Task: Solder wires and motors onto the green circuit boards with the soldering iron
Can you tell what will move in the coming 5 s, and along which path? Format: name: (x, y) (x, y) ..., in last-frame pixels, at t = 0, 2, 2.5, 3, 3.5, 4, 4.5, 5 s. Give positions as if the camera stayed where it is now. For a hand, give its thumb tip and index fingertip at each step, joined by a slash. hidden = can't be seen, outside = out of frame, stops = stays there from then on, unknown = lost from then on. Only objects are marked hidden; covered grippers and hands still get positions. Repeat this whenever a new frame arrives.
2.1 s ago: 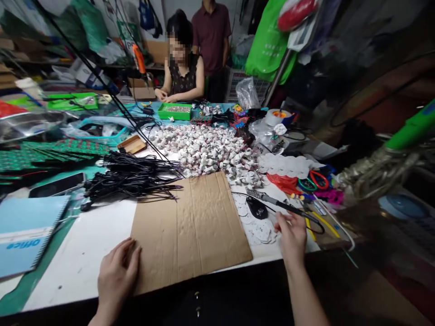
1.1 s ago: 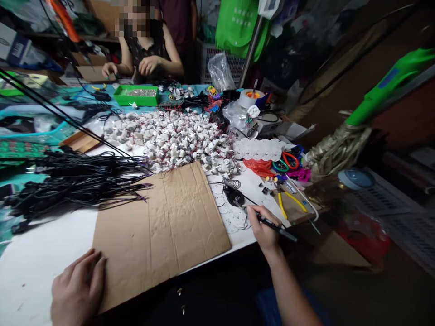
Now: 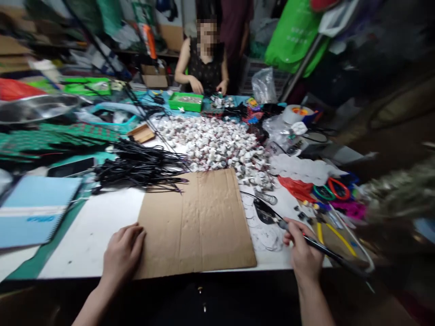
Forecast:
black soldering iron: (311, 242) hidden hidden (236, 228) (232, 242) (229, 241) (229, 242) (228, 247)
green circuit board with red wires: hidden hidden hidden (128, 185) (199, 228) (200, 227) stops
black cable with plug: hidden hidden hidden hidden hidden hidden (119, 202) (117, 235)

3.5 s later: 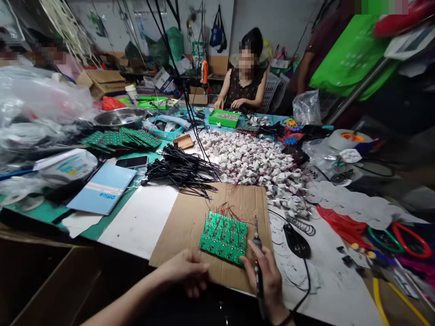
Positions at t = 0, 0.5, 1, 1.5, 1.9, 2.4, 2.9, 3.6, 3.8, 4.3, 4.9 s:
black soldering iron: (258, 263) (255, 261) (254, 262) (253, 268) (253, 265) (239, 250) (237, 250) (226, 255) (224, 259) (247, 283) (248, 292)
green circuit board with red wires: (224, 238) (224, 237) (222, 237) (226, 238) (230, 232) (228, 228) (230, 229) (232, 233) stops
black cable with plug: hidden hidden (167, 194) (161, 220) (161, 220) (166, 220) (166, 222) (163, 219) (161, 221) (158, 218) (158, 219)
left hand: (212, 262)/(206, 274) (194, 191)/(193, 196) (183, 210)/(184, 210) (207, 235)/(208, 236) (210, 231)/(211, 234) (216, 233)/(214, 238) (216, 237)/(214, 242) (210, 241)/(206, 246) (208, 244)/(206, 248) stops
right hand: (246, 255)/(249, 241) (244, 255)/(245, 241) (244, 254)/(245, 239) (240, 258)/(241, 243) (246, 252)/(243, 239) (227, 233)/(226, 223) (225, 236)/(222, 226) (217, 243)/(213, 234) (215, 245)/(210, 236) (232, 267)/(225, 254) (233, 276)/(224, 269)

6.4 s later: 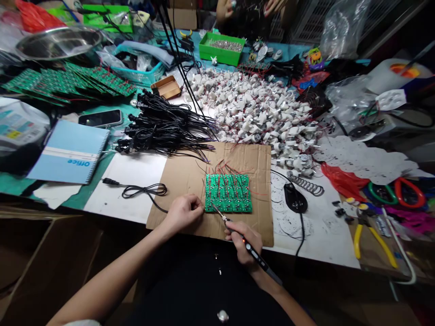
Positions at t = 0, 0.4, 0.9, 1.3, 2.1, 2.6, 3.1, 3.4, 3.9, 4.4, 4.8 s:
black soldering iron: (246, 244) (248, 243) (265, 235) (266, 235) (226, 213) (228, 212) (233, 219) (238, 233) (237, 235) (236, 235) (240, 233)
black cable with plug: hidden hidden hidden hidden (154, 176) (154, 173) (147, 167) stops
left hand: (200, 207)/(199, 211) (200, 207)/(204, 198) (200, 178)/(202, 176) (204, 161)/(203, 162) (210, 202)/(205, 204) (210, 201)/(205, 204) (206, 189)/(201, 193) stops
right hand: (233, 232)/(226, 224) (236, 230)/(228, 224) (252, 222)/(246, 213) (252, 222)/(246, 213) (215, 200)/(212, 191) (217, 200)/(214, 191) (222, 205)/(219, 196) (227, 220)/(222, 208) (226, 222)/(219, 212) (225, 221)/(218, 212) (229, 219)/(223, 210)

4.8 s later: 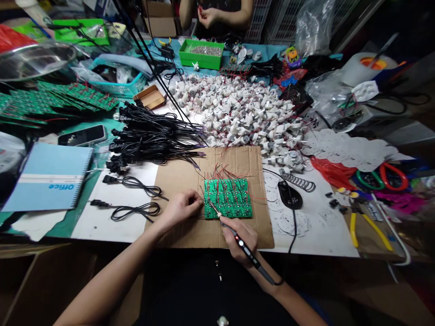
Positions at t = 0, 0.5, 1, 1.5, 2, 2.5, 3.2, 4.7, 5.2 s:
black soldering iron: (239, 241) (239, 240) (239, 241) (235, 239) (238, 240) (241, 239) (242, 238) (245, 231) (244, 229)
left hand: (201, 200)/(199, 204) (201, 200)/(203, 195) (201, 200)/(203, 189) (201, 199)/(203, 190) (202, 199)/(203, 191) (202, 199)/(202, 190) (190, 173)/(191, 171) (152, 118)/(152, 123) (200, 187)/(198, 193)
right hand: (227, 228)/(220, 219) (227, 227)/(220, 218) (226, 227)/(219, 219) (222, 227)/(216, 218) (225, 226)/(219, 217) (227, 226)/(222, 217) (230, 227)/(224, 217) (232, 219)/(227, 211) (230, 216)/(224, 208)

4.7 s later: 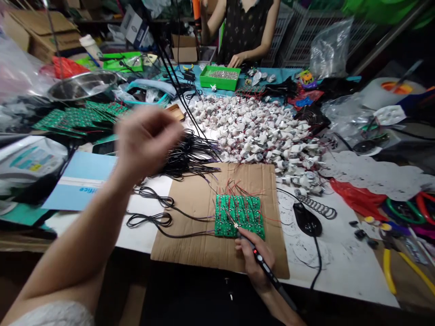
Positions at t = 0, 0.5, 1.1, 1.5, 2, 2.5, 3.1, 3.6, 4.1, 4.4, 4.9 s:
black soldering iron: (257, 254) (256, 252) (248, 244) (246, 243) (248, 242) (249, 239) (246, 239) (250, 239) (251, 238) (255, 239) (269, 249)
black cable with plug: hidden (156, 193) (157, 194) (157, 194) (157, 194) (158, 194) (159, 194) (158, 195) (156, 196) (157, 198) (165, 207)
left hand: (177, 138)/(175, 141) (212, 201)/(209, 207) (212, 202)/(210, 207) (211, 203)/(210, 207) (211, 203)/(210, 207) (211, 202)/(210, 206) (211, 201)/(210, 204) (212, 202)/(211, 205) (212, 202)/(210, 205) (212, 202)/(209, 204) (207, 172)/(204, 174)
right hand: (243, 239)/(238, 229) (241, 236)/(235, 226) (235, 230)/(230, 220) (233, 230)/(227, 222) (236, 229)/(231, 220) (236, 225)/(230, 217) (233, 225)/(227, 217) (238, 224)/(232, 216) (239, 224)/(233, 217) (241, 225)/(235, 218) (255, 231)/(247, 222)

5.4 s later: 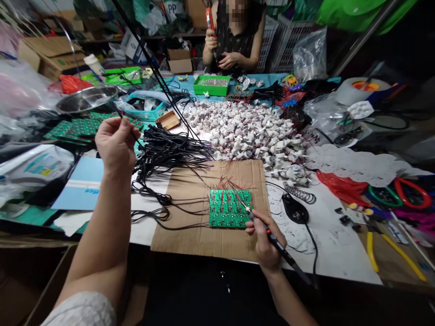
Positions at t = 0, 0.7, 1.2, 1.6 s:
black soldering iron: (271, 235) (273, 236) (275, 242) (262, 250)
black cable with plug: (144, 156) (175, 163) (167, 189) (160, 209)
left hand: (127, 116)/(131, 129) (179, 109)/(170, 114) unknown
right hand: (257, 217)/(251, 211) (259, 220)/(253, 212) (260, 223)/(254, 216) (248, 232)/(243, 223)

